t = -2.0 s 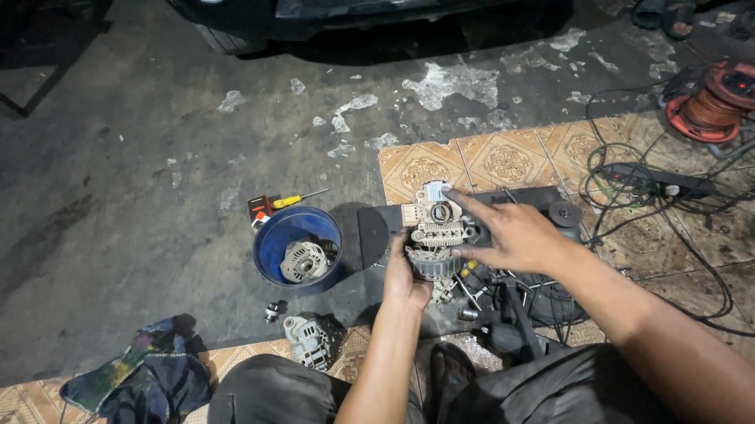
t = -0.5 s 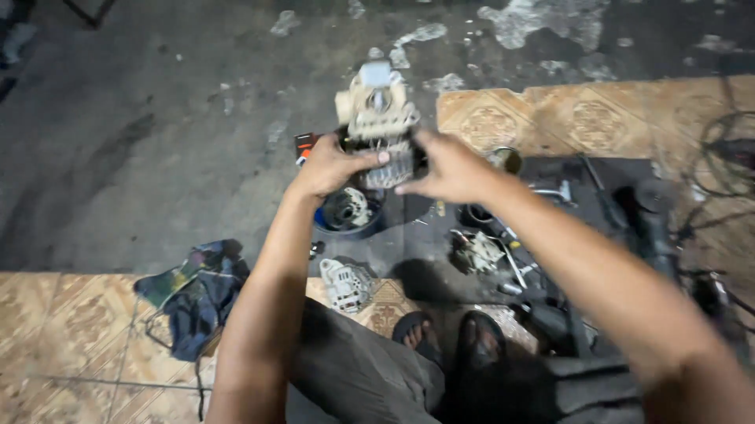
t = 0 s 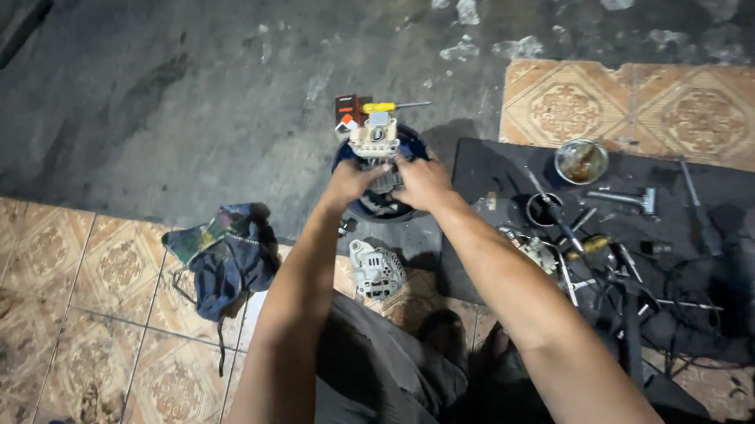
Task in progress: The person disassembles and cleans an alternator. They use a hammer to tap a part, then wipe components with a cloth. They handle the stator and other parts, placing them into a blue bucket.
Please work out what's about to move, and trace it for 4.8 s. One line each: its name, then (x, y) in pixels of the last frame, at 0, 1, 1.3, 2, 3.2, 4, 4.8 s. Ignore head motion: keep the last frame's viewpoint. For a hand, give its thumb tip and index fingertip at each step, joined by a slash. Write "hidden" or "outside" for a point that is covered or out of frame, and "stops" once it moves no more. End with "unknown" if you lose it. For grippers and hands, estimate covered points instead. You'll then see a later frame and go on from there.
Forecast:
alternator stator with rectifier: (377, 153) (385, 198) stops
silver vented alternator housing: (376, 270) (375, 291) (450, 260) (599, 228) (647, 296) (607, 217) (592, 229)
left hand: (390, 171)/(372, 174) (375, 317)/(397, 271) (463, 257)/(448, 234) (575, 204)/(545, 198) (586, 272)/(591, 246) (560, 226)/(538, 194) (562, 219)/(526, 203)
right hand: (395, 198)/(401, 163) (556, 228)/(564, 205) (574, 252)/(586, 229) (680, 229)/(670, 230) (697, 228)/(665, 209) (655, 245)/(666, 200) (625, 235)/(624, 216)

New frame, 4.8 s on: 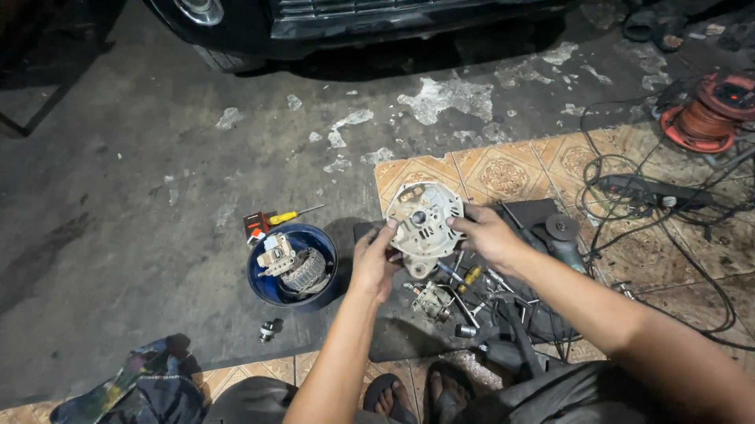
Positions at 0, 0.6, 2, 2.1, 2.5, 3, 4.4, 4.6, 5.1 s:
silver vented alternator housing: (425, 224) (424, 226) (382, 302) (382, 300) (387, 301) (362, 347) stops
alternator rotor with shaft: (432, 302) (432, 302) (432, 302) (432, 302) (430, 287) (413, 241) (376, 255) (370, 246) (369, 248)
left hand: (398, 218)/(386, 224) (372, 221)/(410, 224) (384, 292)/(364, 310) (383, 295)/(354, 310) (379, 285)/(358, 292) (419, 265)/(417, 262) (342, 252)/(382, 232) (361, 253)/(371, 234) (371, 260)/(361, 228)
right hand: (448, 224)/(449, 216) (444, 216)/(441, 213) (434, 262)/(442, 260) (441, 268)/(451, 267) (436, 306)/(441, 289) (423, 269)/(427, 218) (396, 302)/(401, 247) (408, 288)/(417, 223) (421, 245)/(416, 239)

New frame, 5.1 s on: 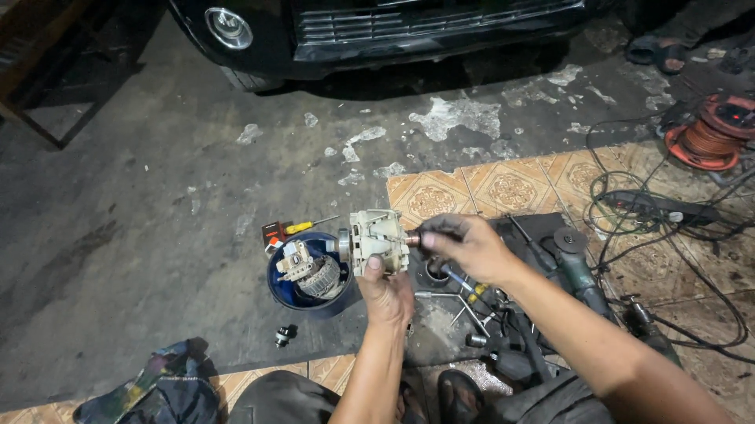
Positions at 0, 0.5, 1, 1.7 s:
alternator rotor with shaft: (377, 241) (383, 246) (416, 264) (415, 258)
left hand: (379, 255)/(369, 229) (364, 249)/(376, 227) (375, 244)/(434, 238) (381, 252)/(428, 252)
right hand: (426, 240)/(421, 236) (443, 220)/(436, 231) (420, 297)/(413, 229) (432, 286)/(420, 248)

